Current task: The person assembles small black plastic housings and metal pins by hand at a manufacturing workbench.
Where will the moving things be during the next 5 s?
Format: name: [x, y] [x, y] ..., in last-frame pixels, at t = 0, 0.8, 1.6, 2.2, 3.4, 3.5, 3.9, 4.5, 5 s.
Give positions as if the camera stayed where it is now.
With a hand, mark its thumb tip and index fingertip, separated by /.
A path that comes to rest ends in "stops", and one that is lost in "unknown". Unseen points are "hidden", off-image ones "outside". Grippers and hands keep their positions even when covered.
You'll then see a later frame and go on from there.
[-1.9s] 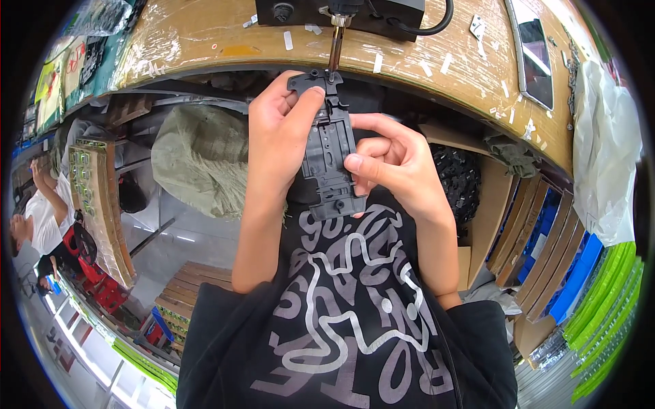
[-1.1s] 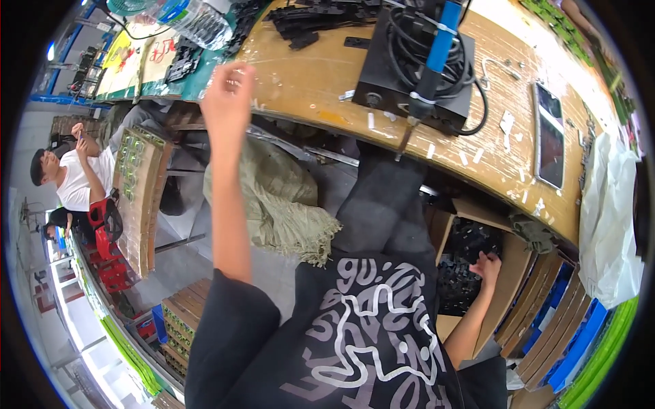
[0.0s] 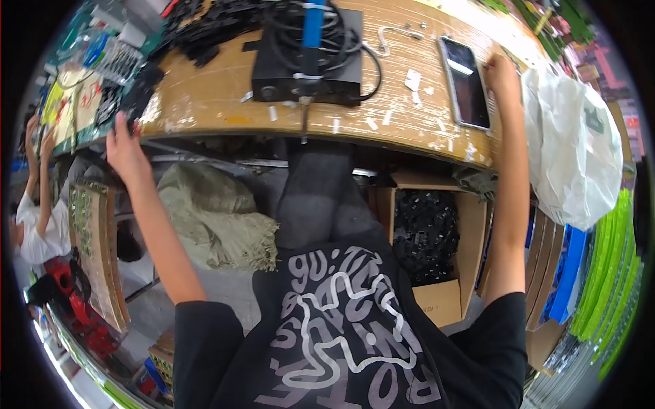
black plastic housing: [138, 97] [278, 202] [329, 226] [315, 240] [310, 199] [310, 199] [311, 196] stops
small metal pin: hidden [400, 154] [351, 203] [352, 207] hidden hidden hidden hidden hidden
left hand: [119, 114]/[123, 117] [284, 200]/[278, 169] [344, 232]/[340, 214] [336, 208]/[346, 212] [302, 160]/[304, 156] [303, 160]/[305, 154] [303, 157]/[305, 151] [300, 152]/[302, 148] [298, 153]/[301, 148]
right hand: [492, 68]/[491, 67] [405, 162]/[415, 146] [361, 205]/[363, 197] [357, 205]/[350, 196] [329, 217]/[332, 208] [329, 216]/[332, 207] unknown

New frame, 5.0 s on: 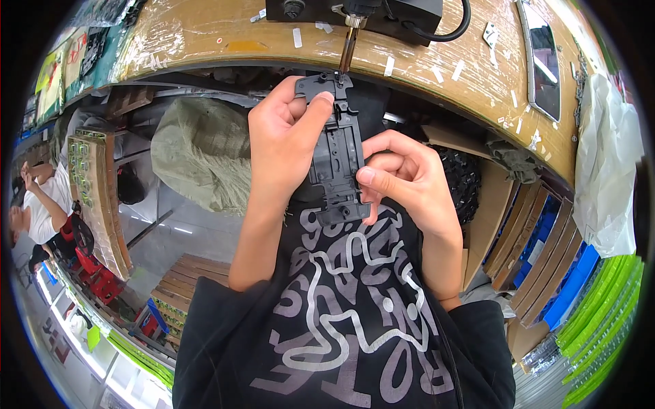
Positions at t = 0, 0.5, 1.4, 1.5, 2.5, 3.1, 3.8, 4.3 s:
black plastic housing: hidden hidden hidden hidden [142, 12] [155, 64] [365, 136] [408, 222]
small metal pin: hidden hidden hidden hidden hidden hidden [445, 198] [460, 201]
left hand: [326, 95]/[329, 87] [329, 93]/[332, 86] [150, 5]/[133, 10] [150, 5]/[133, 11] [118, 19]/[123, 28] [161, 88]/[172, 66] [408, 196]/[393, 156] [368, 240]/[385, 221]
right hand: [363, 173]/[364, 162] [366, 169]/[365, 158] [471, 191]/[471, 193] [475, 187]/[474, 186] [571, 60]/[567, 59] [585, 68]/[585, 65] [441, 207]/[462, 199] [466, 206]/[479, 195]

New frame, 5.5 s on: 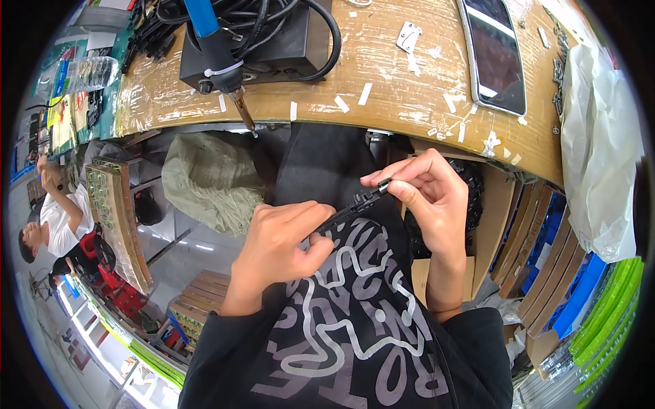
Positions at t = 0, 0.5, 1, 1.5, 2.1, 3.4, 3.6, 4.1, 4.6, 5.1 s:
black plastic housing: [346, 213] [317, 227] [262, 222] [286, 192] [281, 192] [279, 185] stops
small metal pin: [384, 185] [357, 186] hidden hidden hidden hidden hidden hidden hidden hidden
left hand: [316, 233]/[325, 219] [308, 259]/[309, 229] [276, 189]/[298, 191] [279, 160]/[278, 158] [270, 155]/[273, 146] [268, 148]/[271, 137] [267, 144]/[271, 137] [269, 150]/[272, 145] [268, 149]/[272, 143] [267, 145]/[271, 139]
right hand: [394, 183]/[401, 184] [361, 189]/[361, 180] [301, 190]/[295, 178] [293, 189]/[301, 169] [290, 186]/[296, 166] [286, 176]/[293, 158] [285, 176]/[291, 158] [287, 180]/[292, 163] [288, 179]/[293, 162] [283, 177]/[288, 158]

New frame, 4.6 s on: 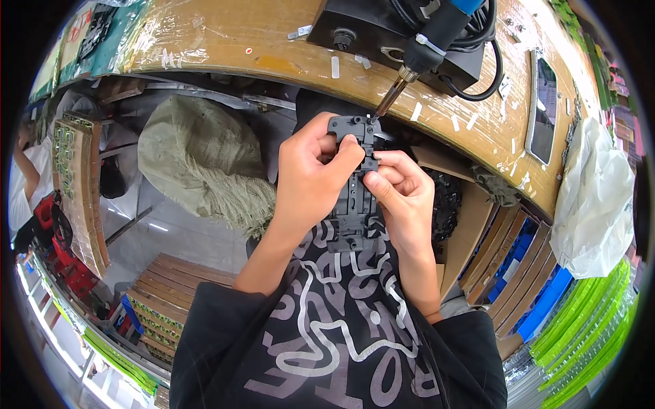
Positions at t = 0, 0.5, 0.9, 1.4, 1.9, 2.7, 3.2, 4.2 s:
black plastic housing: [353, 184] [353, 182] [354, 169] hidden hidden hidden hidden hidden
black plastic housing: hidden hidden hidden hidden outside [220, 123] [310, 179] [392, 204]
left hand: [356, 138]/[358, 132] [355, 133]/[360, 127] [348, 130]/[346, 123] outside outside [205, 125]/[210, 104] [317, 204]/[313, 166] [386, 232]/[372, 216]
right hand: [365, 176]/[366, 157] [369, 173]/[369, 153] [370, 166]/[371, 150] [445, 209]/[449, 211] [564, 166]/[563, 156] [559, 117]/[557, 116] [567, 116]/[566, 114] [451, 189]/[472, 161]

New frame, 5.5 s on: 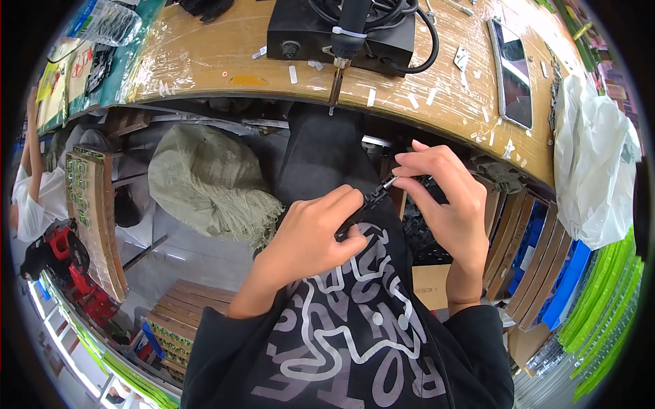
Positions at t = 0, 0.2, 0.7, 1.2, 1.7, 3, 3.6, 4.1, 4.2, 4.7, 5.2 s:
black plastic housing: [360, 208] [357, 207] [334, 220] [327, 179] [332, 178] [331, 171] [331, 171] [331, 173] [330, 177] [342, 174] hidden
left hand: [352, 228]/[351, 212] [346, 228]/[345, 212] [346, 180]/[357, 181] [319, 145]/[325, 133] [326, 141]/[333, 132] [324, 134]/[331, 123] [323, 131]/[331, 122] [321, 135]/[330, 124] [321, 139]/[329, 129] [330, 149]/[322, 138] [172, 15]/outside
right hand: [405, 176]/[407, 158] [401, 181]/[398, 167] [373, 180]/[366, 171] [348, 185]/[343, 171] [348, 194]/[345, 175] [348, 204]/[341, 168] [347, 198]/[340, 167] [345, 199]/[340, 169] [343, 203]/[341, 173] [360, 207]/[360, 174] [437, 214]/[446, 213]

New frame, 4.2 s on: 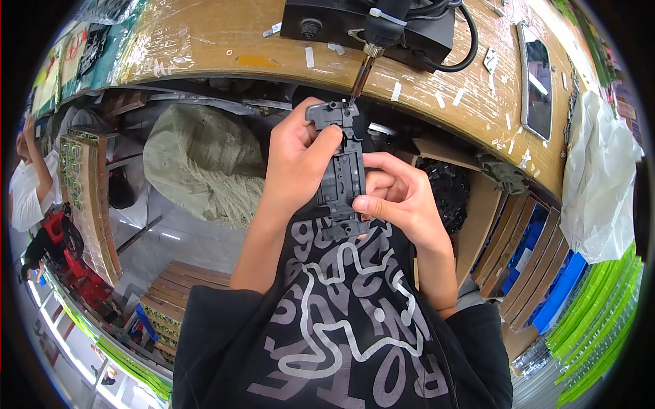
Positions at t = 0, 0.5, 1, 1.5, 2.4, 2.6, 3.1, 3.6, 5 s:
black plastic housing: hidden hidden hidden outside [125, 13] [137, 85] [347, 210] [366, 195] [340, 198]
small metal pin: hidden hidden hidden hidden hidden hidden [440, 162] [432, 176] [416, 187]
left hand: [334, 129]/[343, 118] [342, 140]/[334, 127] outside outside [94, 35]/[92, 28] [105, 62]/[98, 42] [363, 191]/[350, 153] [349, 194]/[318, 183] [306, 211]/[267, 204]
right hand: [355, 200]/[352, 167] [370, 204]/[371, 168] [438, 207]/[447, 207] [560, 164]/[563, 157] [567, 67]/[567, 59] [572, 63]/[575, 56] [440, 169]/[453, 159] [435, 183]/[437, 173] [427, 190]/[453, 174]

